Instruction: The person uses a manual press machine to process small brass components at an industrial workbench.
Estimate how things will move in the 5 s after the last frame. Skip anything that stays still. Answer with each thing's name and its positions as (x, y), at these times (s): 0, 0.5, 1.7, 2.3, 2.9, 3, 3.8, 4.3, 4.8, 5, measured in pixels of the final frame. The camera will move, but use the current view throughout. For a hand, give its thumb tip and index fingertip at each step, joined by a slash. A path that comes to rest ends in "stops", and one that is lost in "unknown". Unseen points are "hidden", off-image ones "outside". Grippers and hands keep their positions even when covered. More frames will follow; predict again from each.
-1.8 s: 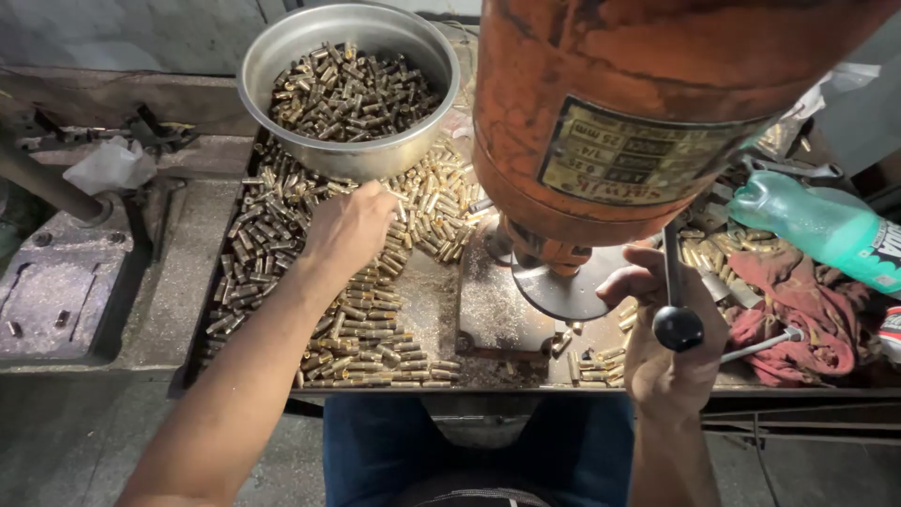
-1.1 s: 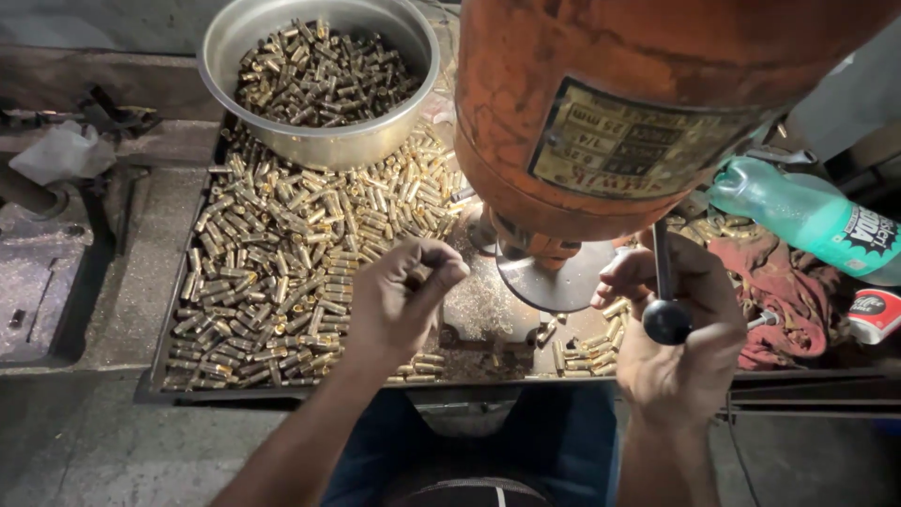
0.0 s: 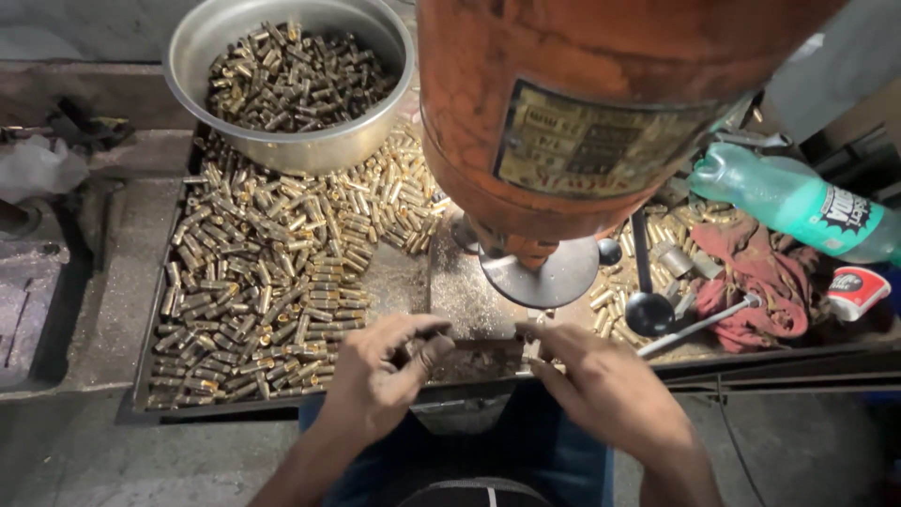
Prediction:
press lever with black ball knob: (648, 304) (648, 304) (612, 276) (637, 304) (643, 300) (641, 301) (640, 301) (643, 300) (641, 302) (635, 304)
small brass cylinder: (420, 342) (476, 356) (479, 268) (477, 269) hidden hidden hidden hidden hidden hidden
small brass cylinder: hidden hidden hidden hidden hidden hidden hidden (394, 228) (459, 259) (472, 265)
left hand: (448, 342)/(444, 321) (473, 365)/(486, 349) (475, 275)/(469, 258) (472, 276)/(473, 255) (373, 251)/(378, 244) (356, 250)/(370, 247) (357, 247)/(355, 246) (383, 237)/(389, 235) (450, 274)/(452, 253) (467, 276)/(465, 259)
right hand: (537, 369)/(526, 326) (496, 378)/(488, 361) (593, 294)/(590, 226) (721, 356)/(564, 239) (715, 354)/(574, 216) (710, 350)/(574, 220) (716, 349)/(574, 217) (719, 349)/(575, 215) (713, 336)/(568, 241) (718, 357)/(558, 213)

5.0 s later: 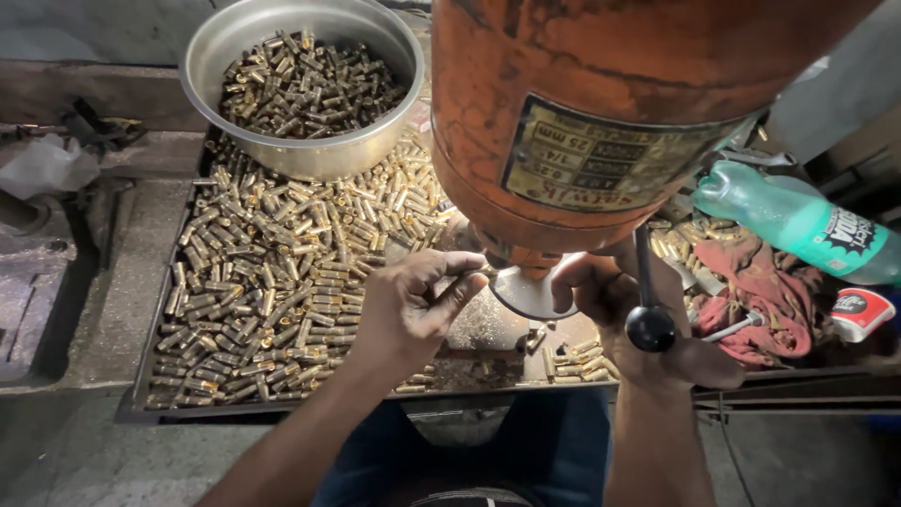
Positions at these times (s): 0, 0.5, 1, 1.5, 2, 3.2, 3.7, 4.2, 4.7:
press lever with black ball knob: (649, 318) (620, 288) (647, 319) (661, 319) (659, 323) (652, 321) (625, 297) (652, 321) (657, 319)
left hand: (480, 285)/(479, 268) (483, 286)/(478, 266) (479, 288)/(480, 267) (415, 230)/(416, 228) (392, 258)/(405, 251) (485, 285)/(483, 264) (485, 288)/(483, 268) (482, 288)/(485, 266) (418, 234)/(420, 234)
right hand: (736, 376)/(573, 225) (590, 306)/(584, 236) (721, 373)/(576, 269) (741, 374)/(595, 272) (740, 378)/(592, 264) (741, 379)/(591, 255) (624, 317)/(593, 248) (703, 346)/(584, 263) (723, 350)/(597, 234)

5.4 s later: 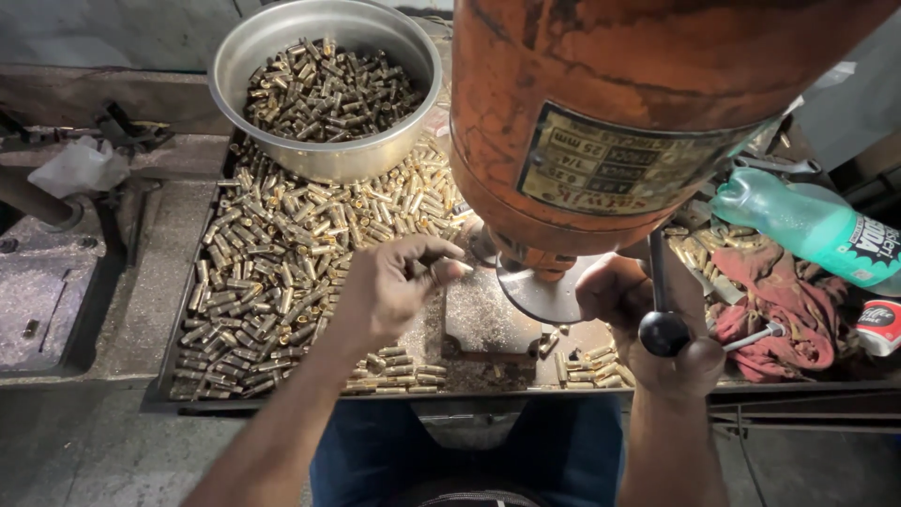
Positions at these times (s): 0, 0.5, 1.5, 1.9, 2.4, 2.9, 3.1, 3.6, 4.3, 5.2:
small brass cylinder: (465, 263) (499, 275) (499, 277) (483, 275) (480, 296) (495, 270) (503, 266) (490, 266) hidden hidden
left hand: (448, 266)/(458, 256) (496, 286)/(489, 266) (493, 289)/(494, 270) (467, 296)/(476, 273) (473, 312)/(476, 285) (482, 266)/(487, 250) (490, 267)/(498, 253) (476, 278)/(482, 261) (421, 231)/(423, 234) (468, 277)/(473, 268)
right hand: (726, 354)/(601, 247) (719, 351)/(605, 232) (716, 351)/(598, 288) (719, 350)/(602, 252) (503, 337)/(517, 309) (537, 331)/(549, 308) (542, 333)/(556, 308) (565, 334)/(589, 287) (729, 357)/(642, 263) (762, 375)/(642, 259)

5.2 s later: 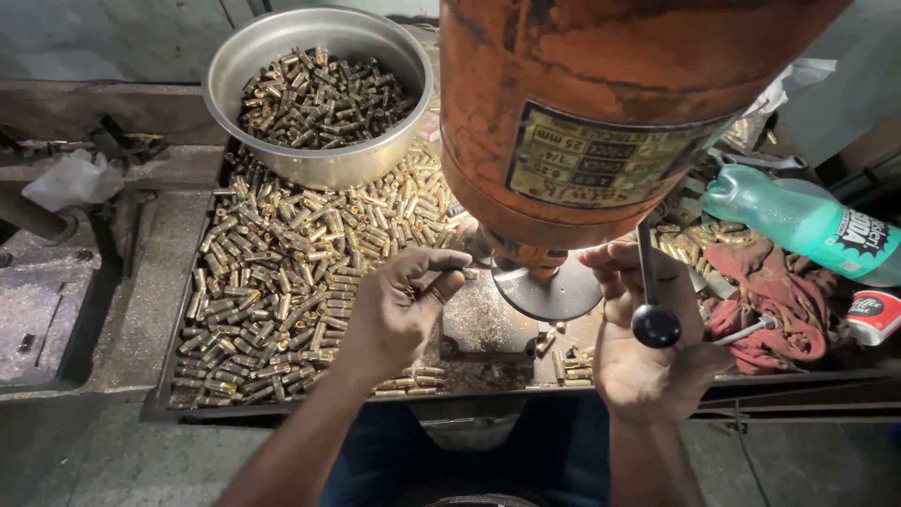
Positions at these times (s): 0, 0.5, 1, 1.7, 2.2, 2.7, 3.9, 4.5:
press lever with black ball knob: (655, 315) (646, 315) (619, 306) (651, 321) (652, 320) (652, 320) (617, 303) (648, 316)
small brass cylinder: (467, 273) (495, 277) (497, 280) hidden hidden hidden hidden hidden
small brass cylinder: hidden hidden hidden hidden hidden (442, 233) (495, 278) (452, 243)
left hand: (460, 281)/(465, 272) (491, 285)/(486, 269) (493, 287)/(486, 270) (415, 235)/(418, 237) (413, 236)/(412, 239) (434, 248)/(438, 243) (490, 287)/(487, 271) (448, 267)/(449, 250)
right hand: (736, 365)/(625, 258) (693, 358)/(614, 260) (637, 323)/(629, 263) (707, 384)/(616, 263) (704, 377)/(616, 260) (704, 378)/(615, 256) (631, 311)/(624, 257) (696, 363)/(610, 257)

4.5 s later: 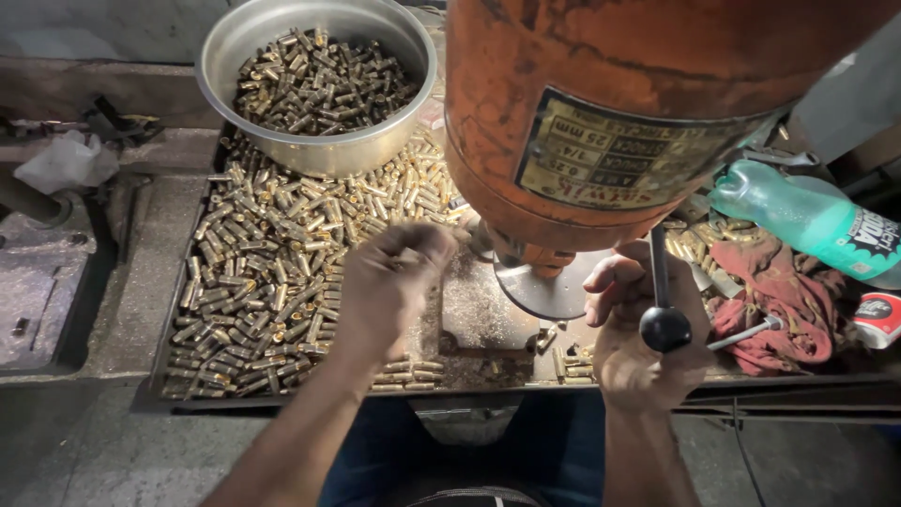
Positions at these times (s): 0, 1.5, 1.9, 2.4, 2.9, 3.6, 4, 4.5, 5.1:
press lever with black ball knob: (664, 318) (664, 319) (663, 316) (664, 320) (634, 307) (666, 323) stops
small brass cylinder: hidden (439, 251) (484, 268) (501, 270) (504, 275) (495, 273) hidden hidden hidden
left hand: (452, 260)/(454, 242) (443, 250)/(443, 241) (477, 284)/(478, 259) (497, 282)/(492, 260) (500, 285)/(493, 264) (493, 285)/(496, 271) (392, 190)/(405, 200) (428, 243)/(438, 229) (395, 249)/(406, 247)
right hand: (719, 372)/(624, 254) (716, 371)/(631, 248) (718, 371)/(634, 246) (731, 384)/(627, 253) (648, 320)/(632, 251) (735, 376)/(622, 251) stops

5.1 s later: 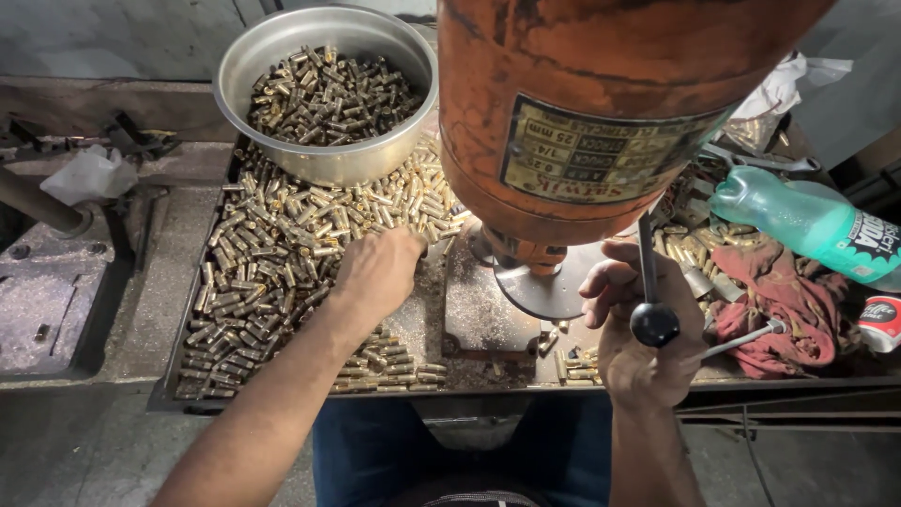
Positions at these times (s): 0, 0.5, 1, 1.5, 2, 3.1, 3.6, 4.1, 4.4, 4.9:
press lever with black ball knob: (653, 314) (652, 315) (637, 310) (623, 304) (648, 315) (648, 312) (654, 317) (644, 312) (625, 304) (614, 294)
small brass cylinder: hidden (476, 267) (496, 272) (497, 275) (496, 274) hidden hidden hidden hidden hidden
small brass cylinder: hidden hidden hidden hidden hidden hidden (451, 258) (494, 270) stops
small brass cylinder: hidden hidden hidden hidden hidden hidden (401, 266) (444, 300) stops
left hand: (396, 253)/(407, 251) (470, 277)/(472, 261) (491, 280)/(484, 262) (490, 283)/(488, 265) (490, 284)/(489, 266) (427, 229)/(422, 237) (439, 264)/(443, 256) (488, 281)/(484, 263) stops
right hand: (708, 357)/(620, 249) (719, 365)/(616, 246) (675, 327)/(609, 247) (639, 315)/(610, 256) (674, 320)/(611, 249) (700, 352)/(614, 247) (701, 354)/(614, 249) (693, 350)/(607, 246) (646, 319)/(609, 255) (623, 301)/(594, 272)

